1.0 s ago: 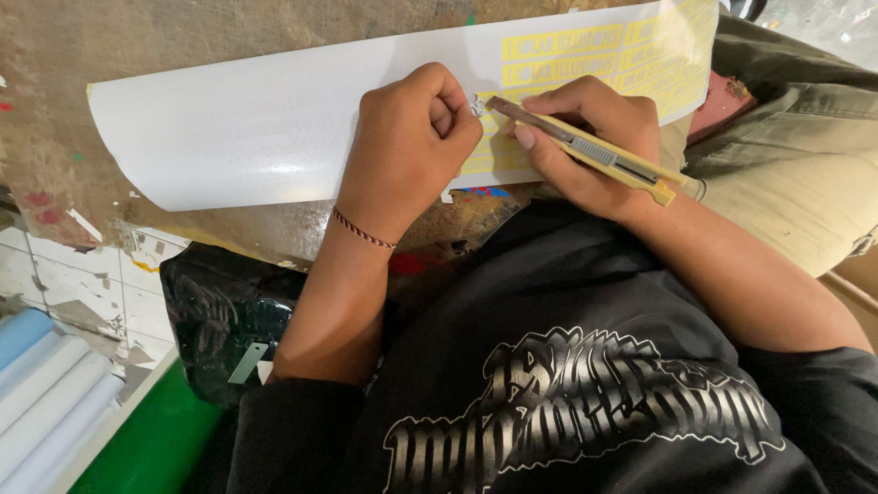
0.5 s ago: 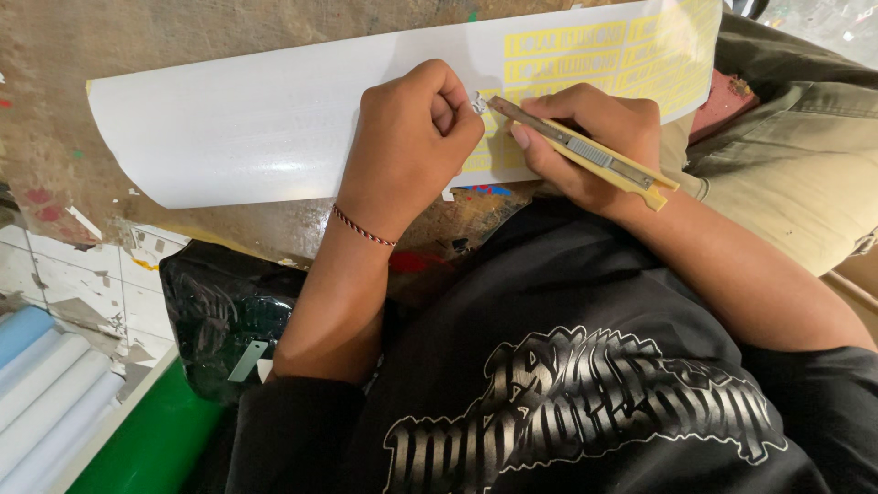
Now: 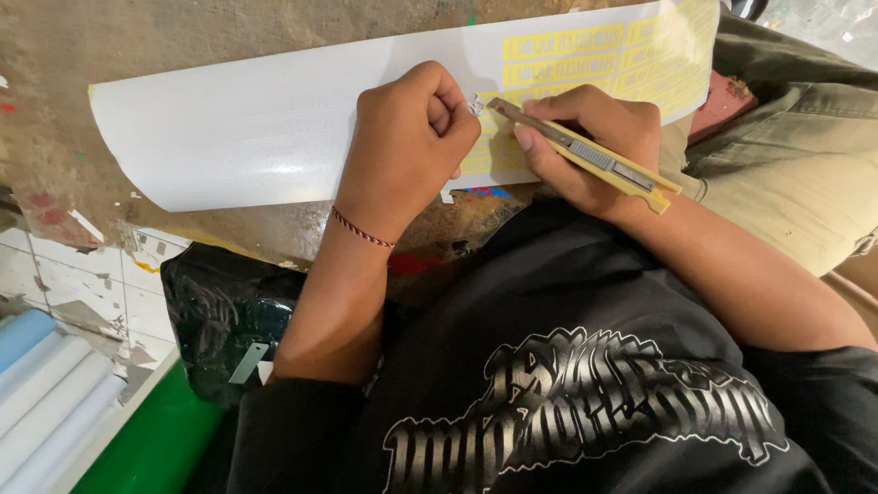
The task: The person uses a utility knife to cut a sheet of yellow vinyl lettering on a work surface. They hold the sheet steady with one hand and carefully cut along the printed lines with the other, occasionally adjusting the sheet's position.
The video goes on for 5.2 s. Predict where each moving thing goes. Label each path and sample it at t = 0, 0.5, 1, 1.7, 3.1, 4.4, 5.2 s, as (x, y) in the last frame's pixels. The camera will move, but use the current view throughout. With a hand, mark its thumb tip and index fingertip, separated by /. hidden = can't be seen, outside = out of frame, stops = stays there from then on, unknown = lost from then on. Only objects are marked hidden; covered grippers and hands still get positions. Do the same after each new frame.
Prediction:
white sheet with yellow vinyl lettering: (406, 115) (410, 115) (408, 122) (389, 129) stops
left hand: (474, 111)/(459, 121) (474, 115)/(460, 122) (456, 117)/(443, 124) (450, 123)/(438, 124) (457, 108)/(438, 114) (448, 116)/(431, 122) (448, 116)/(431, 121)
right hand: (520, 134)/(539, 110) (518, 134)/(533, 110) (529, 138)/(544, 111) (516, 144)/(534, 127) stops

